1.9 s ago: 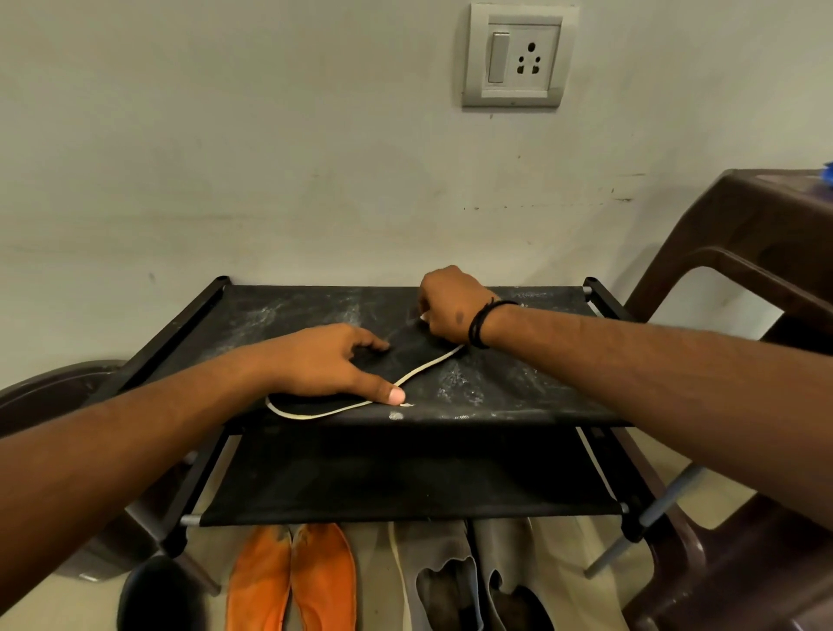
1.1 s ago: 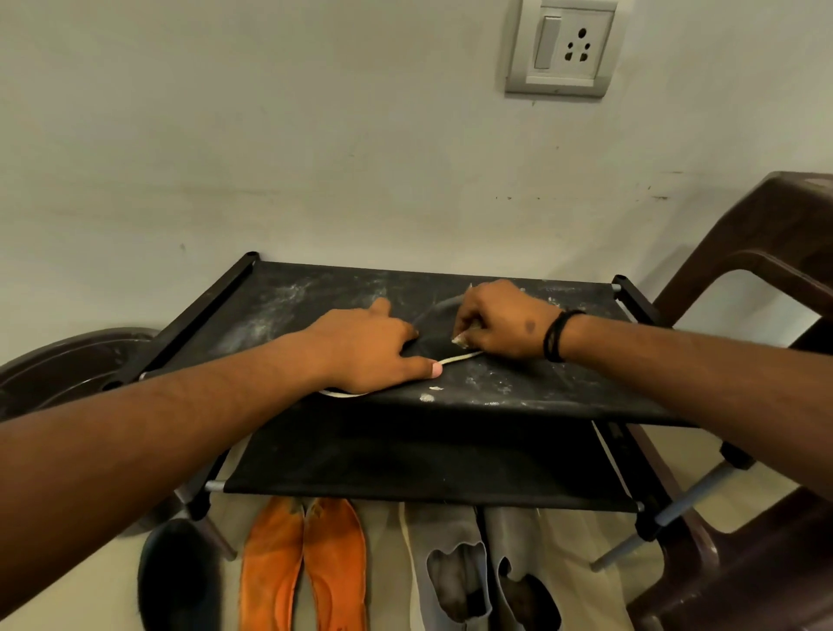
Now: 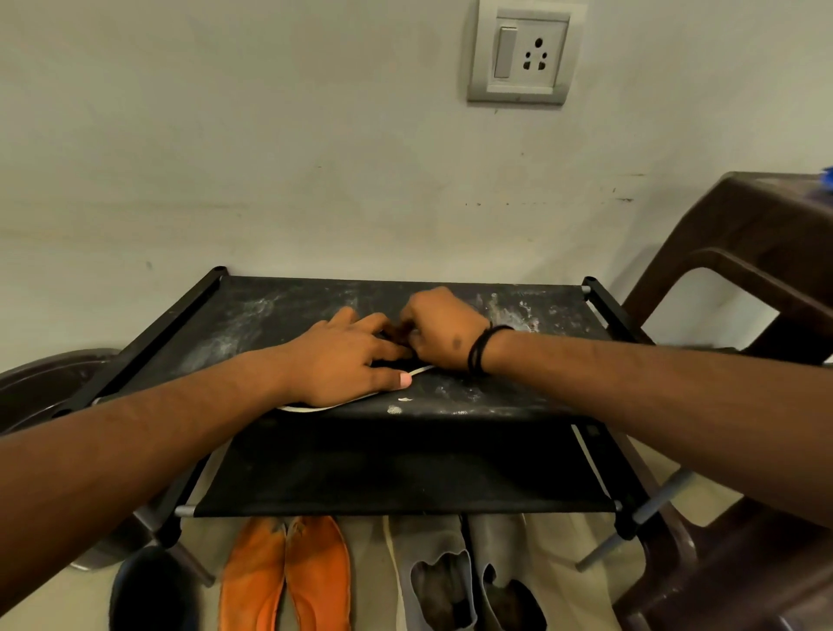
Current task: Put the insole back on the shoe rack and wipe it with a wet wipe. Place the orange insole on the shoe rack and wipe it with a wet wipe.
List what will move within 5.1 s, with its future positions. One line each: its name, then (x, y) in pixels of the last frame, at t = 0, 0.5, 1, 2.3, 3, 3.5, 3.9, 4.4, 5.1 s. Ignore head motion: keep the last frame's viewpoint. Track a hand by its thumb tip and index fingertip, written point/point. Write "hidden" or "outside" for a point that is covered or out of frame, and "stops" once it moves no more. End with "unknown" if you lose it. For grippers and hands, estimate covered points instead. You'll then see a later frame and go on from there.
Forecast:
black insole with white edge: (401, 362) (406, 357) (409, 352) (388, 353) (331, 350) outside outside outside outside
crumpled wet wipe: (445, 332) (438, 322) (451, 325) (447, 299) (382, 300) (44, 313) outside outside outside
left hand: (408, 375)/(418, 351) (412, 371)/(423, 344) (413, 372)/(423, 346) (415, 350)/(390, 327) (343, 275)/(329, 298) outside outside outside outside
right hand: (414, 330)/(411, 335) (437, 322)/(434, 323) (454, 317)/(452, 318) (443, 295)/(438, 297) (368, 293)/(363, 297) (28, 303)/(23, 309) outside outside outside

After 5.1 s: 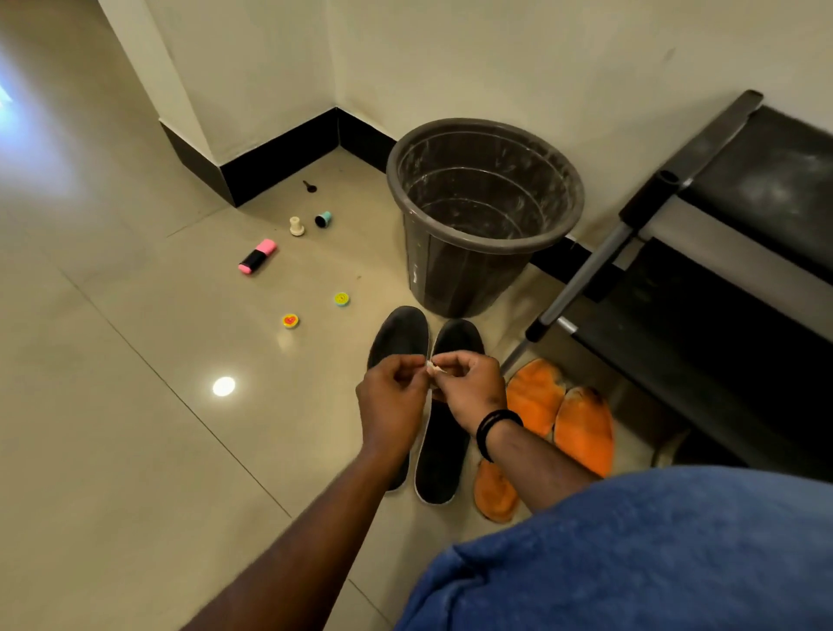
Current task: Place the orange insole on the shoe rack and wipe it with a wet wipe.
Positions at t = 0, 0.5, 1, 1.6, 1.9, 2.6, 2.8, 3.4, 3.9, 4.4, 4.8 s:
orange insole: (521, 423) (519, 436) (518, 432) (464, 255) outside outside outside outside outside outside outside
crumpled wet wipe: (432, 368) (474, 405) (524, 449) (519, 223) outside outside outside outside outside outside outside
left hand: (425, 367)/(423, 355) (507, 421)/(502, 407) (511, 414)/(506, 420) (471, 140)/(451, 178) outside outside outside outside outside outside outside

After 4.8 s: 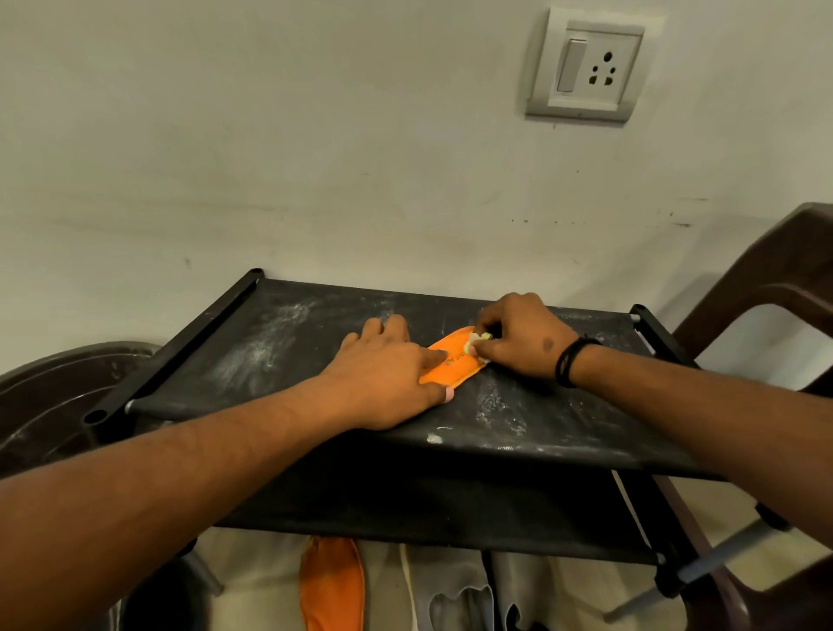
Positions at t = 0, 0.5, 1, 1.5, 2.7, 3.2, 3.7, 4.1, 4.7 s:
orange insole: (432, 371) (431, 370) (427, 372) (423, 372) (405, 380) stops
crumpled wet wipe: (475, 343) (479, 344) (473, 346) (454, 337) (450, 352) (447, 368) (457, 376) (474, 350) (422, 375)
left hand: (453, 388)/(449, 347) (453, 389)/(438, 351) (452, 390)/(433, 351) (455, 392)/(409, 371) (430, 405)/(410, 358) stops
right hand: (471, 344)/(476, 345) (476, 342)/(480, 342) (464, 350)/(469, 348) (454, 336)/(456, 333) (443, 360)/(444, 364) (444, 372)/(445, 381) (451, 383)/(456, 391) (470, 358)/(471, 362) (427, 376)/(426, 381)

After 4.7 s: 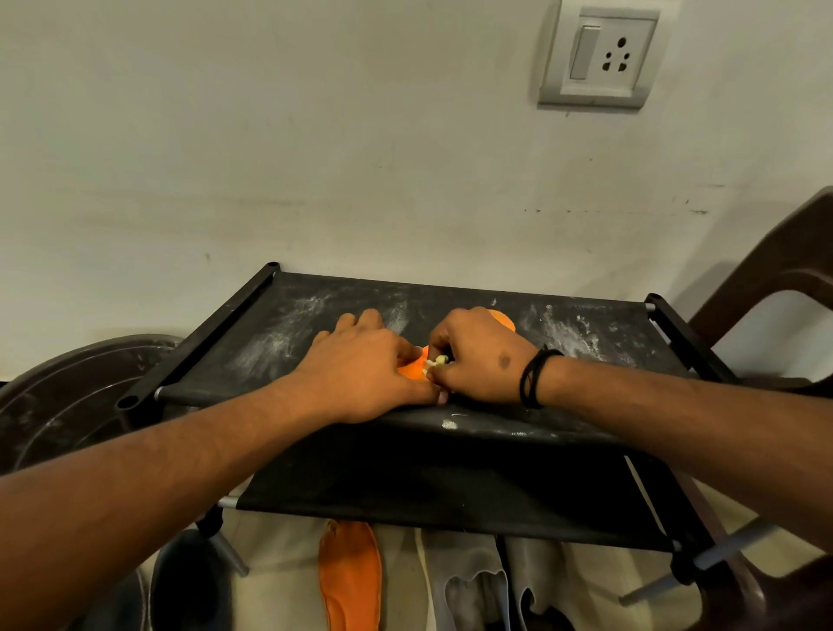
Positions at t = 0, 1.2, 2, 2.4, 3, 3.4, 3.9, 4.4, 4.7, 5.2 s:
orange insole: (414, 370) (413, 369) (416, 369) (418, 367) (416, 367) (418, 368) (429, 368) (405, 336) (429, 265) (450, 339)
crumpled wet wipe: (436, 364) (433, 344) (494, 326) (495, 325) (482, 326) (484, 316) (514, 324) (501, 269) (482, 237) (501, 297)
left hand: (447, 393)/(425, 349) (446, 397)/(412, 362) (445, 393)/(415, 348) (447, 392)/(416, 352) (445, 393)/(414, 352) (449, 395)/(413, 359) (491, 342)/(474, 309) (478, 241)/(469, 250) (396, 136)/(395, 147) (424, 344)/(401, 323)
right hand: (441, 365)/(440, 370) (430, 353)/(432, 361) (487, 333)/(488, 333) (490, 330)/(494, 336) (476, 333)/(475, 337) (478, 317)/(489, 321) (509, 313)/(514, 321) (492, 271)/(494, 265) (475, 247)/(470, 239) (505, 300)/(499, 296)

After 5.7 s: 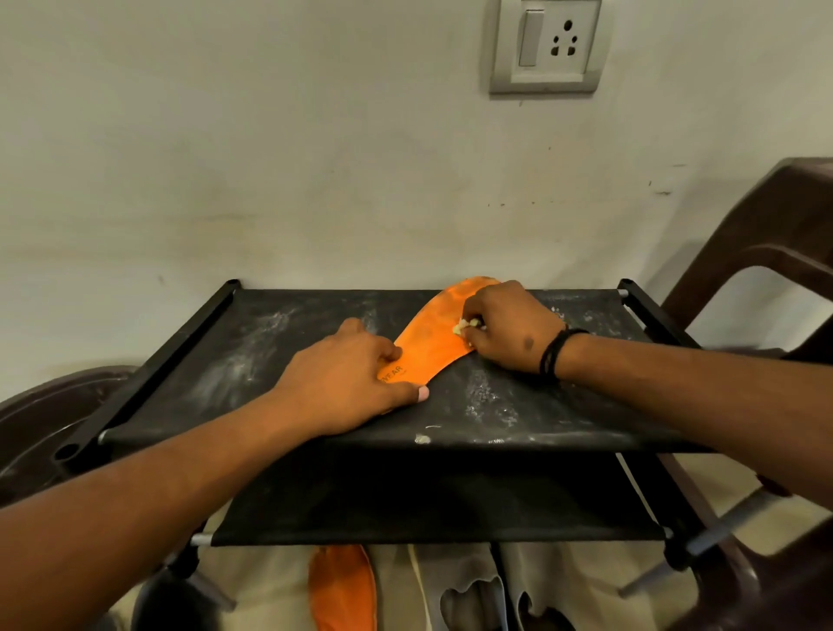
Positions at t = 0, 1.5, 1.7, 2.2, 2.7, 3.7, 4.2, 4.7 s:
orange insole: (427, 342) (409, 355) (408, 356) (404, 361) (407, 358) (417, 352) stops
crumpled wet wipe: (466, 327) (409, 348) (415, 340) (402, 333) (418, 334) (454, 366) hidden hidden
left hand: (427, 390)/(401, 347) (408, 393)/(387, 383) (410, 392)/(380, 378) (412, 391)/(362, 398) (413, 390)/(362, 398) (418, 382)/(414, 362) (417, 386)/(419, 369) (417, 387)/(408, 383)
right hand: (464, 325)/(478, 335) (410, 348)/(410, 349) (416, 334)/(414, 329) (401, 330)/(403, 330) (422, 326)/(424, 325) (448, 361)/(437, 363) (450, 356)/(437, 361) (430, 360)/(425, 363)

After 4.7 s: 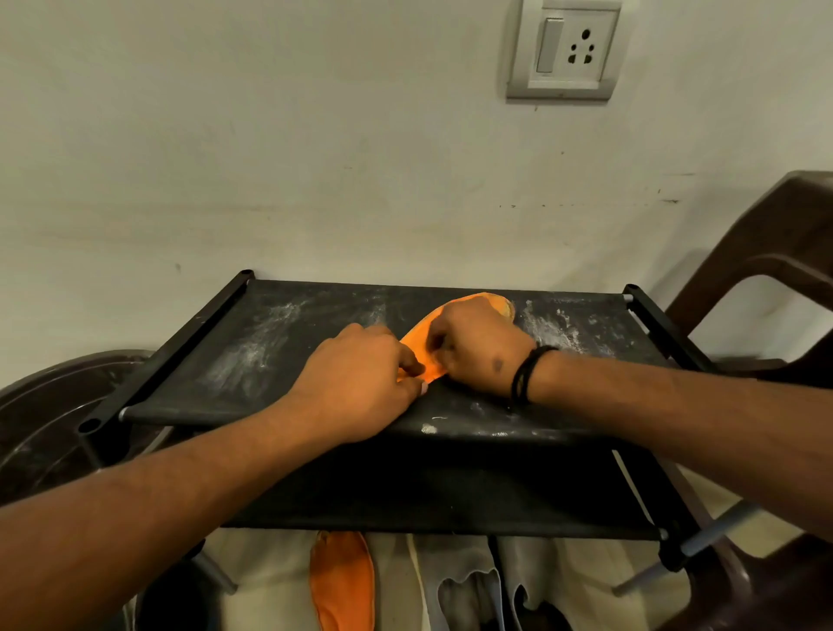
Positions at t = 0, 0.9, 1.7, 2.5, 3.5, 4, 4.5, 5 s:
orange insole: (422, 345) (425, 349) (419, 348) (415, 356) (391, 372) (406, 365) stops
crumpled wet wipe: hidden (454, 317) (424, 330) (422, 337) (483, 322) (464, 324) (462, 317) (463, 315)
left hand: (427, 378)/(418, 375) (427, 372)/(413, 379) (426, 373)/(412, 382) (424, 373)/(409, 382) (410, 378)/(405, 350) (426, 381)/(432, 357) stops
right hand: (440, 353)/(434, 357) (460, 311)/(449, 307) (434, 322)/(425, 322) (428, 342)/(415, 346) (485, 314)/(477, 308) (467, 322)/(471, 327) (472, 315)/(482, 322) (472, 314)/(480, 322)

